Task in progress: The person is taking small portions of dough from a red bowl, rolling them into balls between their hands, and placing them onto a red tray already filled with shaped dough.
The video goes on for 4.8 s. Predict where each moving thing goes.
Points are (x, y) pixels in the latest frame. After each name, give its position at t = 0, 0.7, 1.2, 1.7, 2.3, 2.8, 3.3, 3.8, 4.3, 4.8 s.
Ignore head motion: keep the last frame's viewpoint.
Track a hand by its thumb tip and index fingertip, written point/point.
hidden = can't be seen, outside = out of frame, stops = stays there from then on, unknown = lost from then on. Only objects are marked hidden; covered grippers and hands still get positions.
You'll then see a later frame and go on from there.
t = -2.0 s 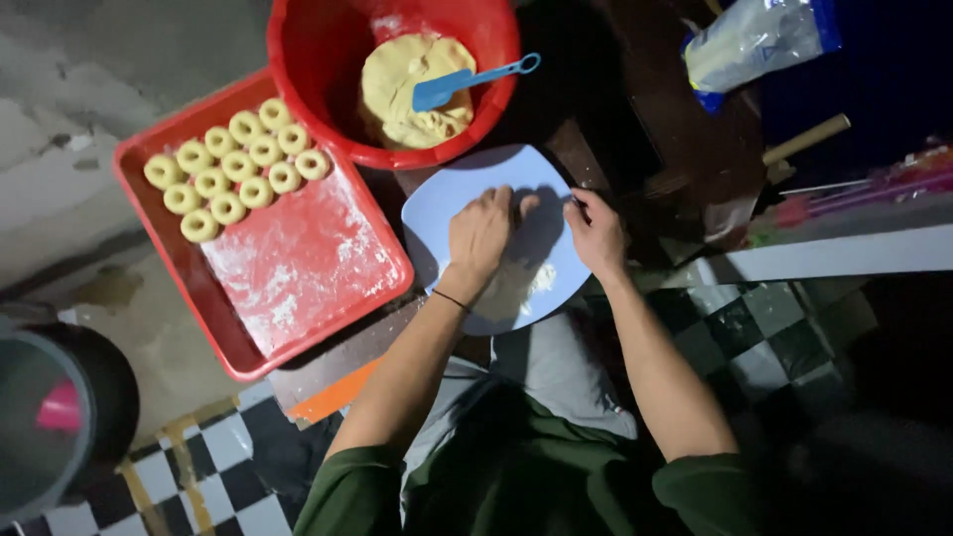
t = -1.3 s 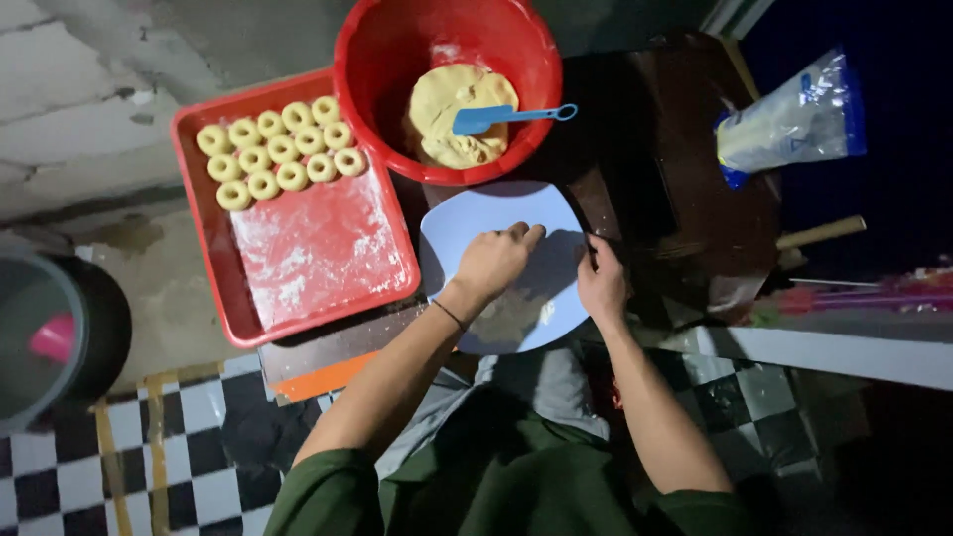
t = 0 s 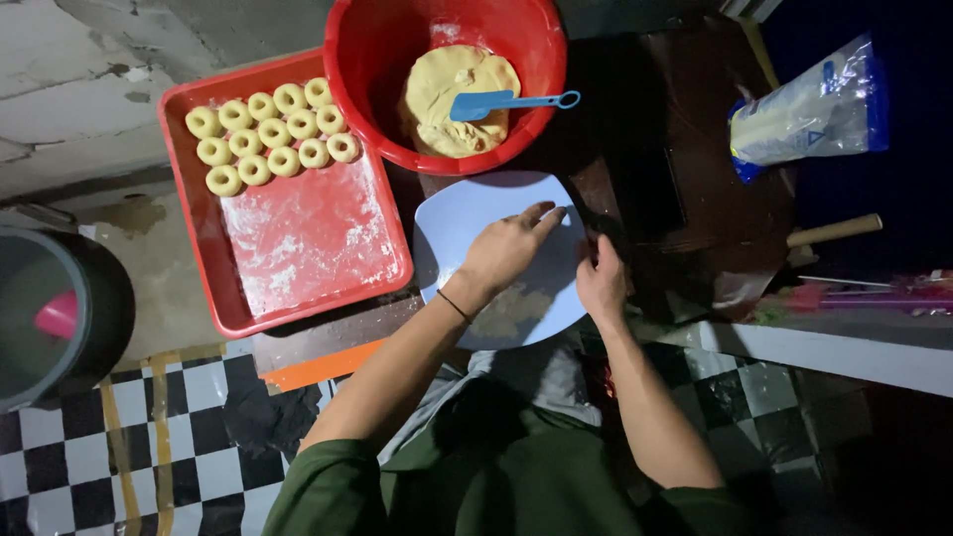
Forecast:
small pale yellow dough piece: hidden hidden hidden hidden (484, 216) (495, 218) (508, 220) (517, 241) (505, 250) (493, 234)
left hand: (534, 230)/(557, 210) (542, 221)/(541, 222) (533, 225)/(553, 208) (538, 199)/(524, 245) (507, 224)/(526, 194) (507, 195)/(527, 203) (507, 199)/(525, 201) (513, 223)/(524, 207) (495, 238)/(495, 237) (497, 243)/(490, 238)
right hand: (586, 254)/(585, 236) (585, 245)/(585, 237) (584, 251)/(584, 239) (582, 247)/(584, 242) (585, 247)/(589, 232) (586, 247)/(589, 235) (579, 252)/(585, 239) (530, 242)/(522, 225) (518, 238)/(515, 237) (514, 236)/(510, 225)

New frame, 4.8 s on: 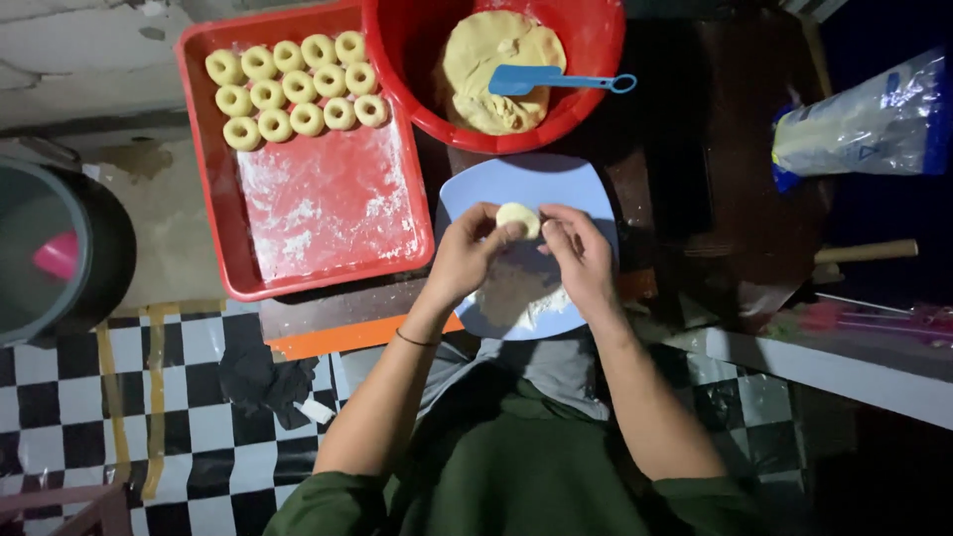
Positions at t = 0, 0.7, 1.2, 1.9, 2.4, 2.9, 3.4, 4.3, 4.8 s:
small pale yellow dough piece: (518, 220) (525, 227) (531, 239) (534, 238) (547, 232) (534, 236) (535, 236) (507, 219) (534, 228)
left hand: (523, 230)/(514, 224) (531, 205)/(518, 233) (541, 235)/(521, 243) (554, 222)/(533, 238) (550, 212)/(535, 230) (521, 199)/(518, 224) (516, 198)/(515, 222) (481, 184)/(523, 173) (529, 222)/(537, 206)
right hand: (540, 224)/(535, 212) (532, 231)/(536, 222) (549, 224)/(549, 219) (539, 243)/(546, 231) (556, 222)/(548, 221) (542, 208)/(534, 218) (539, 203)/(542, 216) (489, 284)/(501, 241) (550, 221)/(553, 211)

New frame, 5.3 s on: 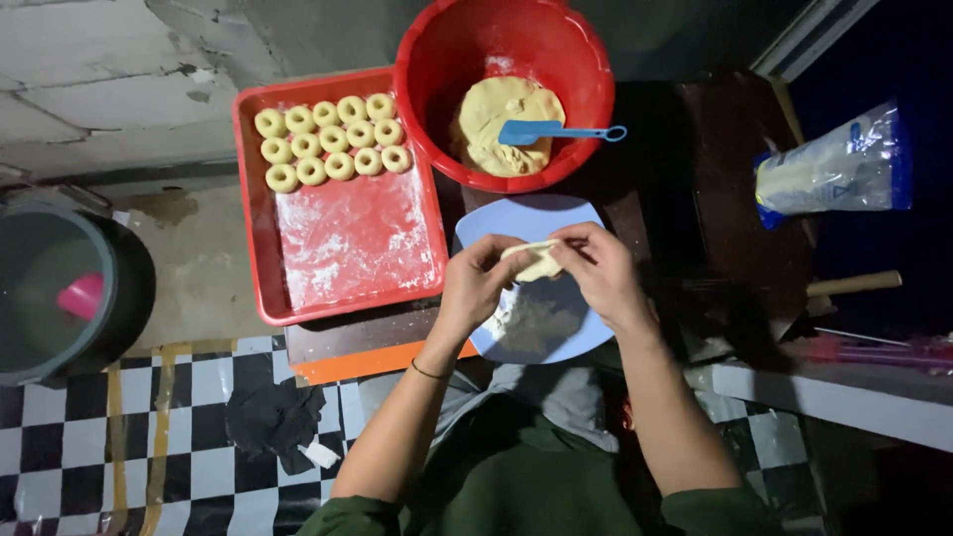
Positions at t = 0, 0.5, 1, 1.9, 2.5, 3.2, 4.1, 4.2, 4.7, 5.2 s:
small pale yellow dough piece: (535, 261) (528, 244) (535, 247) (533, 236) (545, 237) (534, 257) (526, 257) (525, 256) (530, 261) (537, 271)
left hand: (530, 257)/(525, 244) (498, 225)/(511, 219) (534, 257)/(526, 228) (513, 249)/(498, 240) (538, 262)/(532, 239) (528, 264)/(523, 246) (527, 266)/(520, 257) (523, 262)/(516, 255) (528, 267)/(525, 260) (536, 260)/(530, 258)
right hand: (550, 249)/(549, 237) (551, 246)/(549, 233) (540, 256)/(540, 235) (558, 240)/(565, 223) (553, 246)/(557, 227) (552, 254)/(548, 240) (547, 257)/(542, 250) (546, 257)/(542, 244) (548, 255)/(540, 248) (546, 254)/(539, 260)

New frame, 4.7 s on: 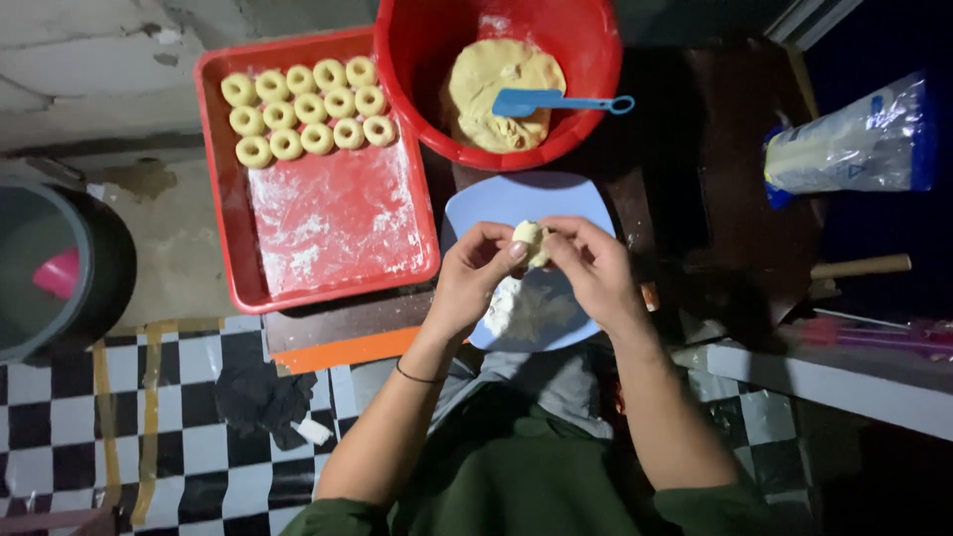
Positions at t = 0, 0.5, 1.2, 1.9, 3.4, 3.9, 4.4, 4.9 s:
right hand: (548, 236)/(539, 229) (545, 235)/(538, 241) (548, 248)/(552, 215) (546, 254)/(545, 227) (559, 232)/(537, 251) (562, 226)/(546, 239) (555, 241)/(558, 231) (565, 240)/(564, 233)

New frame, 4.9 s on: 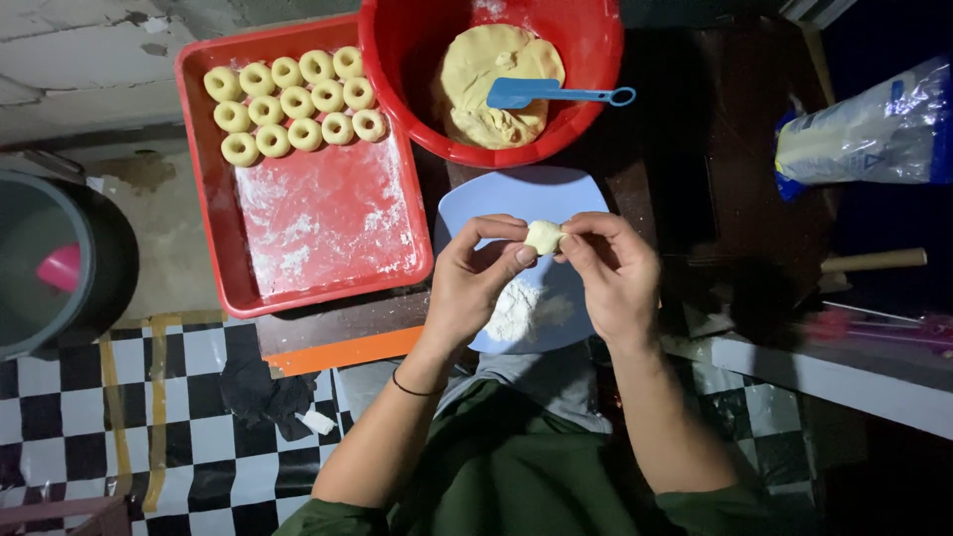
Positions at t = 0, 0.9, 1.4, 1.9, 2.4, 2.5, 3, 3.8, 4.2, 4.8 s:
small pale yellow dough piece: (543, 238) (551, 218) (549, 207) (555, 193) (539, 244) (536, 254) (543, 259) (507, 273) (519, 283) (567, 282)
left hand: (533, 248)/(525, 230) (543, 236)/(531, 226) (539, 235)/(535, 220) (534, 239)/(537, 209) (550, 269)/(542, 213) (547, 273)/(545, 225) (553, 280)/(554, 232) (513, 295)/(512, 244) (530, 296)/(536, 253) (575, 303)/(581, 256)
right hand: (564, 237)/(564, 230) (557, 233)/(570, 228) (551, 222)/(565, 220) (568, 208)/(577, 202) (551, 254)/(555, 228) (550, 255)/(551, 244) (565, 257)/(573, 252) (531, 278)/(531, 267) (533, 284)/(538, 274) (597, 290)/(596, 285)

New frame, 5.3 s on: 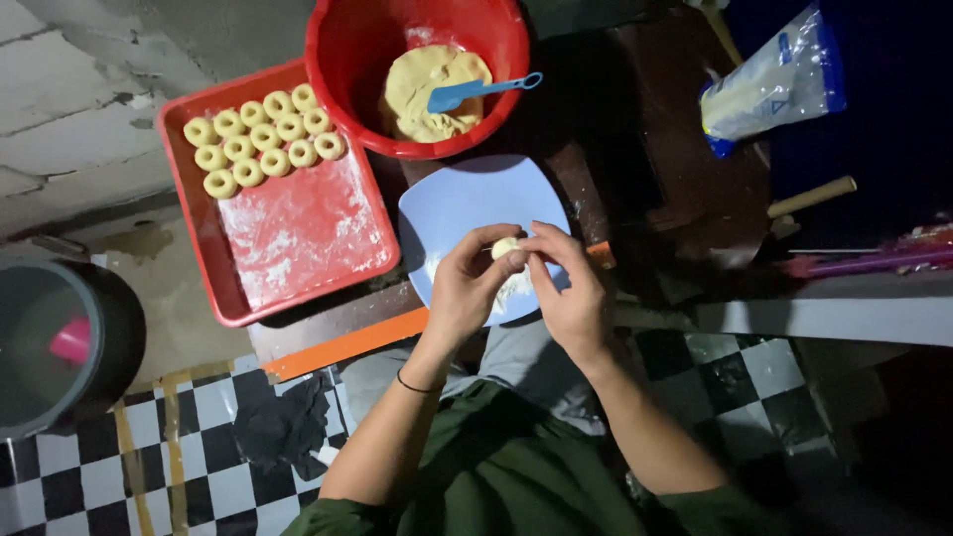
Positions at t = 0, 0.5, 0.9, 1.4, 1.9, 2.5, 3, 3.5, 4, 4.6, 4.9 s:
small pale yellow dough piece: (508, 250) (512, 236) (471, 241) (421, 237) (426, 237) (419, 243) hidden hidden hidden hidden hidden
left hand: (521, 253)/(511, 227) (506, 234)/(520, 211) (474, 233)/(482, 209) (409, 220)/(432, 201) (379, 208)/(432, 186) (398, 213)/(432, 188) (353, 181)/(414, 155) (373, 192)/(432, 166) (391, 209)/(438, 178) (449, 249)/(443, 195) (419, 209)/(473, 185)
right hand: (530, 252)/(524, 232) (588, 264)/(584, 241) (544, 287)/(533, 272) (520, 280)/(528, 274) (421, 249)/(421, 222) (375, 243)/(362, 189) (364, 277)/(358, 191) (371, 290)/(362, 203) (394, 254)/(390, 185) (381, 261)/(389, 170) (402, 227)/(407, 157)

